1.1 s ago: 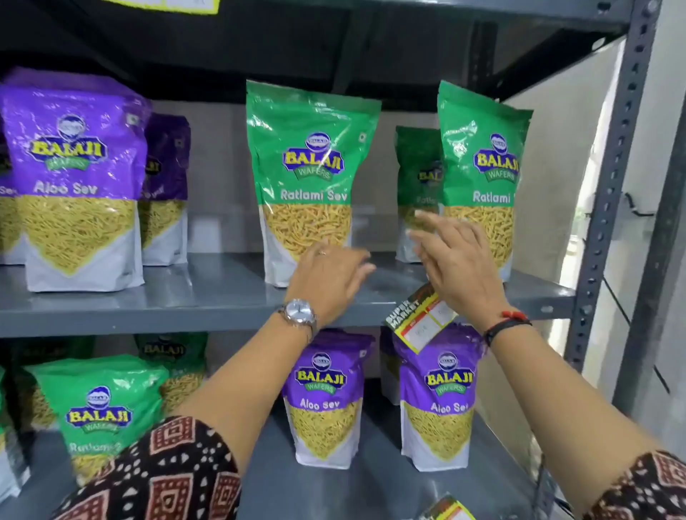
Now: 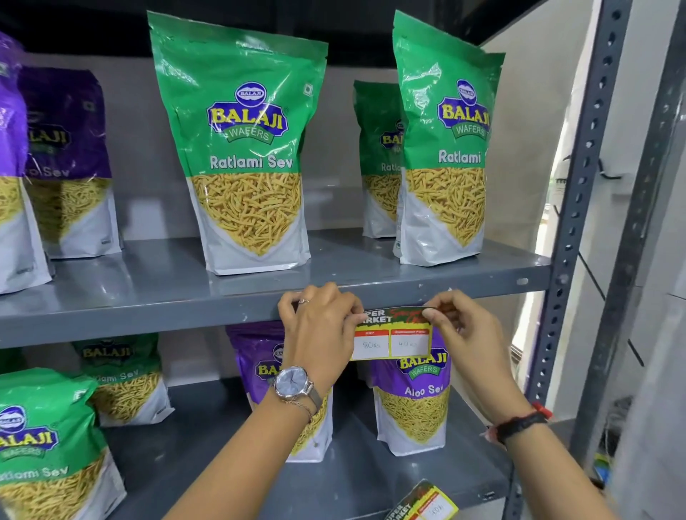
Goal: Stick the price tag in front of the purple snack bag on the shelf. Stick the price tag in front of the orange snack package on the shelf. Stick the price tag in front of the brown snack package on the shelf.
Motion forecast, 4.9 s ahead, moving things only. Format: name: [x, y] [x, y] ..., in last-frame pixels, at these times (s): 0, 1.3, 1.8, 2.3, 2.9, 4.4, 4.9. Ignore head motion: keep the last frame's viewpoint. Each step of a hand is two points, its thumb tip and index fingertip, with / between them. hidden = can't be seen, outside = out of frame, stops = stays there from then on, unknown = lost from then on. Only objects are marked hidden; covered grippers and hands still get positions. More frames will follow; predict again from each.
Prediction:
yellow supermarket price tag: [390, 333] [387, 308] [387, 308] [387, 308] [387, 308] hidden hidden
yellow supermarket price tag: [423, 505] [423, 505] [408, 519] outside outside hidden hidden
left hand: [359, 316]/[358, 321] [344, 363]/[334, 360] outside/[392, 506] outside/[397, 516] outside outside outside
right hand: [423, 310]/[423, 311] [433, 380]/[437, 376] outside/[427, 511] outside/[437, 506] [438, 508]/[436, 510] outside outside

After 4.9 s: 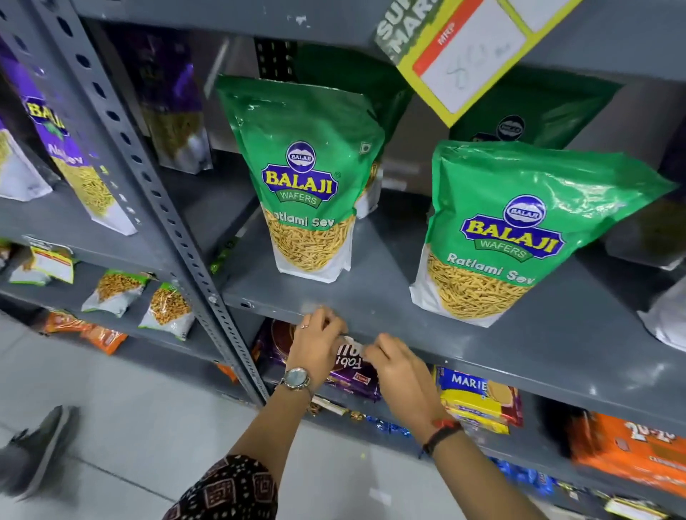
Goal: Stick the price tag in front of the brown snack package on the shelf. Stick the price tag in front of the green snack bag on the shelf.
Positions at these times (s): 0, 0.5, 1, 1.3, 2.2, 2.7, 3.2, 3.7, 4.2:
yellow supermarket price tag: [352, 345] [356, 362] [356, 348] [356, 346] [356, 356] stops
yellow supermarket price tag: [472, 35] [472, 35] [472, 35] [472, 35] [472, 35] [468, 14] [470, 114] [440, 120] [449, 86]
left hand: [333, 342]/[339, 332] [324, 337]/[333, 336] [316, 336]/[329, 334] [319, 331]/[331, 330] [344, 268]/[332, 261] [425, 39]/outside [407, 24]/[421, 5] [374, 50]/[376, 52] outside
right hand: [379, 392]/[365, 361] [386, 359]/[381, 353] [386, 356]/[383, 356] [381, 341]/[385, 344] [415, 268]/[434, 270] outside [585, 58]/[634, 32] [545, 47]/[541, 54] outside

